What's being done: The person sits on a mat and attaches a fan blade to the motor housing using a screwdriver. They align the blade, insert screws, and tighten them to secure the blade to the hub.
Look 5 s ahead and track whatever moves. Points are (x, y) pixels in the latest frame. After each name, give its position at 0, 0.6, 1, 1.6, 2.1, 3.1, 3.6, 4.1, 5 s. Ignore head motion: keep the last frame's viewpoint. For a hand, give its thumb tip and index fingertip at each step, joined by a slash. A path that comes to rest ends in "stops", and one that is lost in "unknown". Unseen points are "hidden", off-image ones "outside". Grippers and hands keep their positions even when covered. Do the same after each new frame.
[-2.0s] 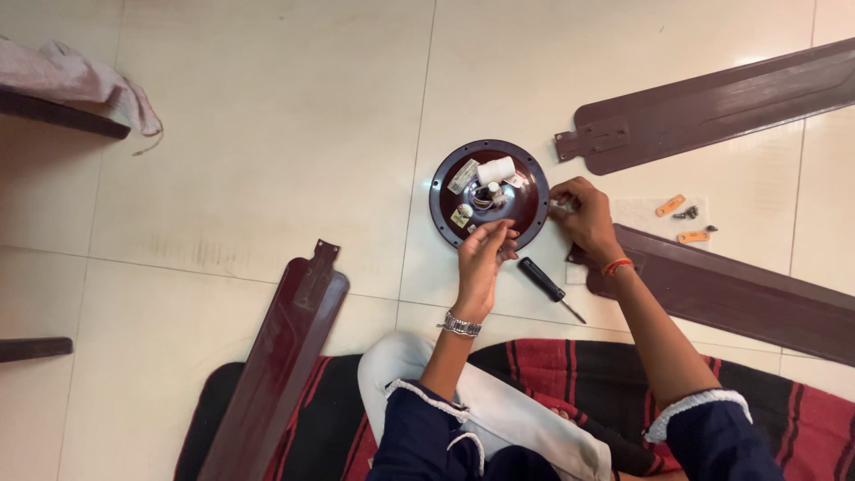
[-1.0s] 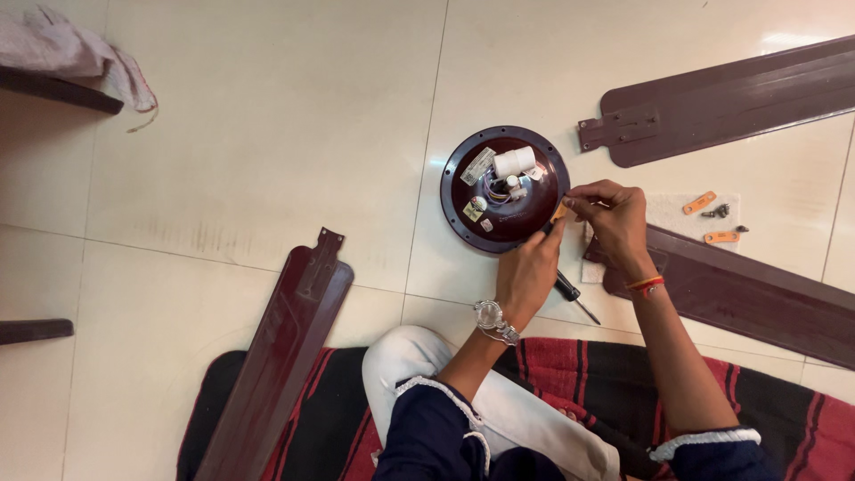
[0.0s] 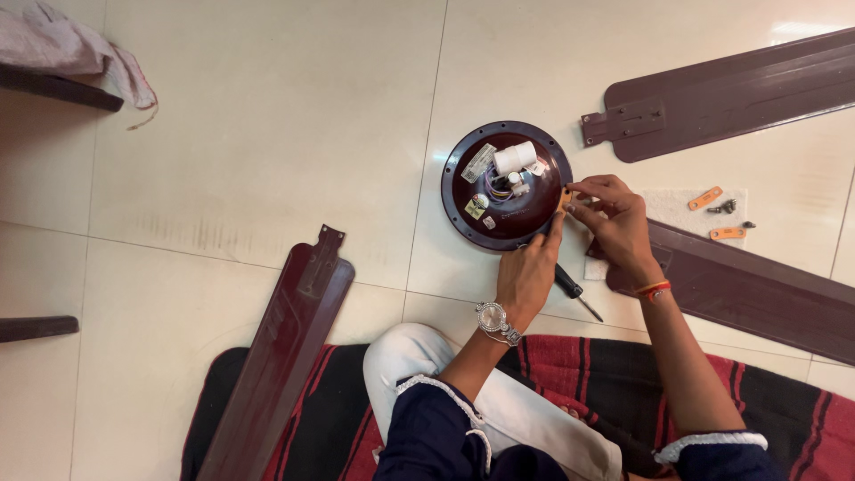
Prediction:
small dark metal screw: hidden hidden hidden hidden hidden hidden (719, 214) (641, 267) (558, 229)
left hand: (543, 253)/(556, 212) (564, 245)/(566, 207) (583, 246)/(564, 198) (590, 249)/(568, 196) (567, 246)/(561, 219) (568, 246)/(590, 234) (569, 234)/(563, 219) (613, 272)/(602, 246) (555, 225)/(553, 219)
right hand: (569, 209)/(568, 187) (572, 210)/(571, 186) (572, 210)/(571, 185) (575, 211)/(572, 187) (570, 212)/(570, 189) (614, 267)/(612, 257) (717, 216)/(721, 213) (664, 269)/(663, 260) (657, 329)/(693, 238)

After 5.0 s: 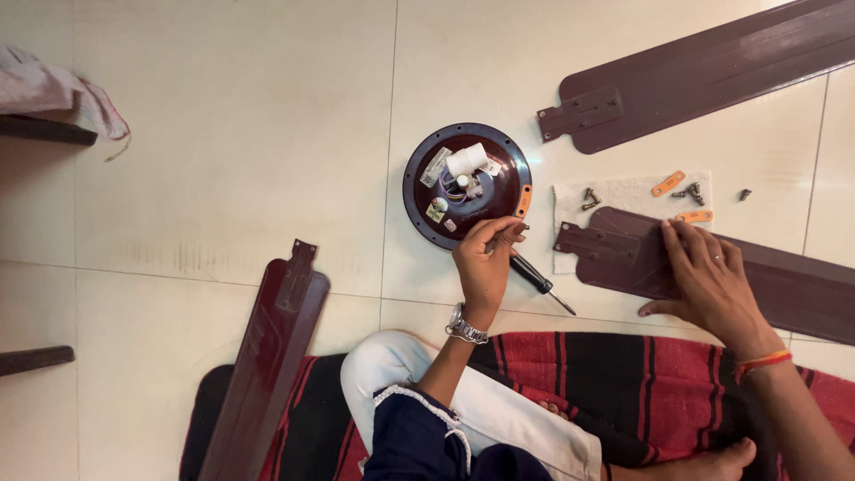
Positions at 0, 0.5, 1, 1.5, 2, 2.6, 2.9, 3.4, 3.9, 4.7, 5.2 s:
maroon fan blade: (732, 275) (729, 275) (728, 275) (727, 289) (708, 316) (702, 298) (704, 260) (698, 264) (696, 265) (712, 260) (706, 262)
small dark metal screw: (524, 227) (521, 222) (519, 220) (523, 223) (518, 241) (519, 229) (506, 223) (507, 224) (508, 225) hidden hidden
left hand: (520, 224)/(519, 217) (517, 222)/(517, 216) (512, 219)/(513, 214) (525, 224)/(525, 217) (513, 233)/(523, 236) (515, 229)/(528, 230) (504, 228)/(508, 223) (505, 227)/(510, 223) (507, 228)/(510, 226) (519, 251)/(527, 207) (519, 251)/(527, 211)
right hand: (640, 317)/(669, 223) (698, 321)/(725, 238) (704, 322)/(725, 229) (704, 321)/(748, 262) (672, 363)/(715, 286) (670, 347)/(676, 266) (685, 323)/(678, 231) (681, 324)/(666, 234) (683, 322)/(668, 231) (704, 321)/(696, 227) (709, 320)/(689, 228)

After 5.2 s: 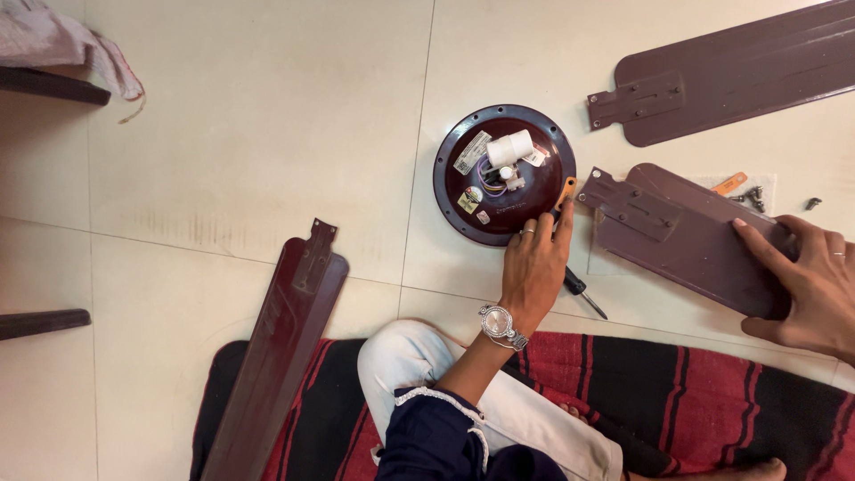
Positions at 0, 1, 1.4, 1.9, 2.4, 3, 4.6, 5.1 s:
right hand: (750, 326)/(740, 226) (749, 321)/(743, 221) (749, 321)/(743, 221) (745, 324)/(737, 222) (741, 324)/(737, 224) (735, 316)/(746, 215) (782, 319)/(774, 240) unknown

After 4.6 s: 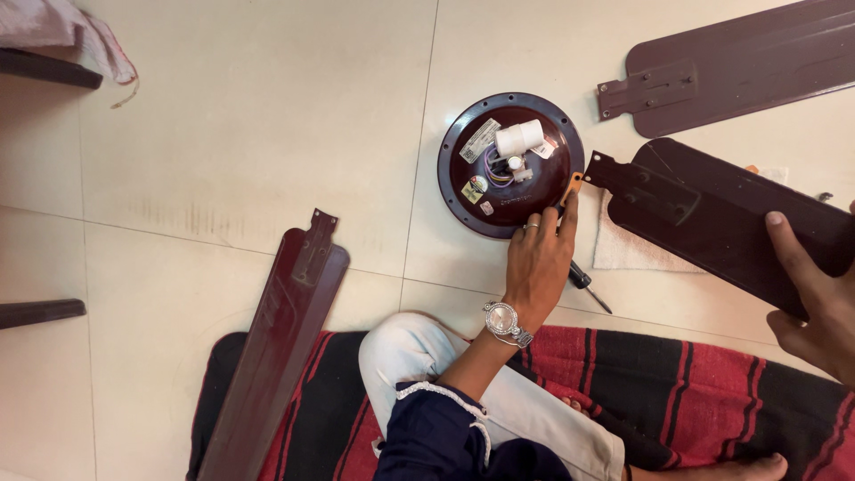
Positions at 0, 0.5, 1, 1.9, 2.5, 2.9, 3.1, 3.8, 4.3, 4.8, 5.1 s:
maroon fan blade: (772, 249) (772, 247) (771, 245) (760, 264) (738, 277) (737, 276) (736, 275) (735, 274) stops
left hand: (555, 237)/(568, 193) (557, 237)/(570, 192) (559, 236)/(570, 191) (556, 235)/(565, 187) (552, 215)/(546, 190) (552, 215)/(546, 191) (552, 216)/(546, 192) (553, 216)/(547, 192) (560, 219)/(549, 198) (551, 207)/(562, 183) (576, 184)/(584, 169)

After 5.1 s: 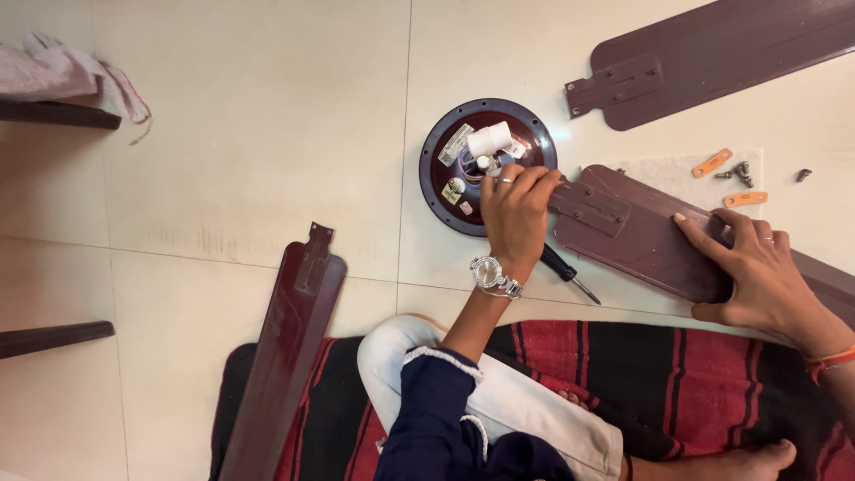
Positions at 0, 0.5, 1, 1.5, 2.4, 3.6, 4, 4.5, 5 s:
left hand: (549, 185)/(555, 170) (548, 183)/(554, 169) (547, 189)/(557, 169) (553, 181)/(562, 165) (551, 181)/(555, 167) (545, 181)/(551, 182) (543, 182)/(548, 189) (557, 181)/(558, 157) (541, 181)/(552, 164)

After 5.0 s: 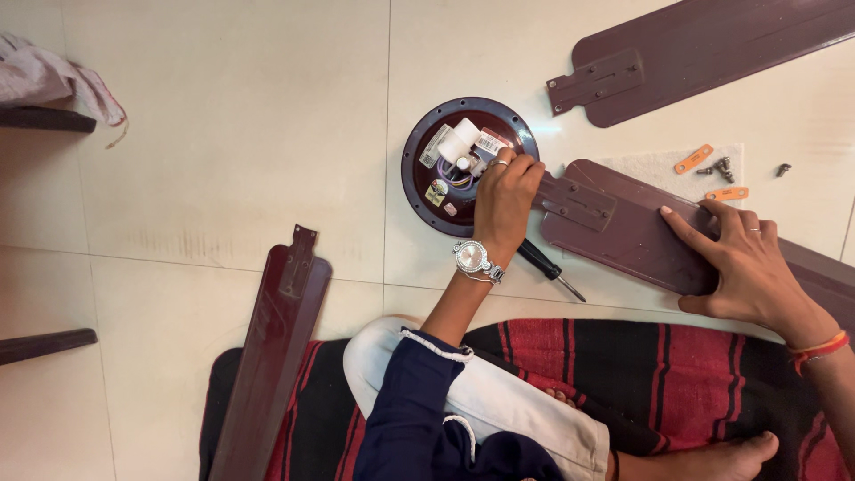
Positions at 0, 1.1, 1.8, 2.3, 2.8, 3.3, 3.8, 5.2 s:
maroon fan blade: (708, 253) (721, 256) (737, 303) (756, 304) stops
small dark metal screw: hidden hidden hidden (493, 303) (525, 259) (620, 221) (721, 181) (718, 190)
left hand: (528, 180)/(539, 163) (510, 189)/(513, 167) (499, 250)/(494, 240) (505, 291)/(500, 279) (522, 271)/(515, 245) (527, 193)/(500, 157) (505, 173)/(401, 147) unknown
right hand: (679, 309)/(668, 216) (690, 313)/(685, 216) (676, 335)/(688, 255) (553, 296)/(559, 259) (547, 241)/(538, 230) (558, 219)/(554, 208) (717, 191)/(721, 189) (542, 187)/(546, 168)

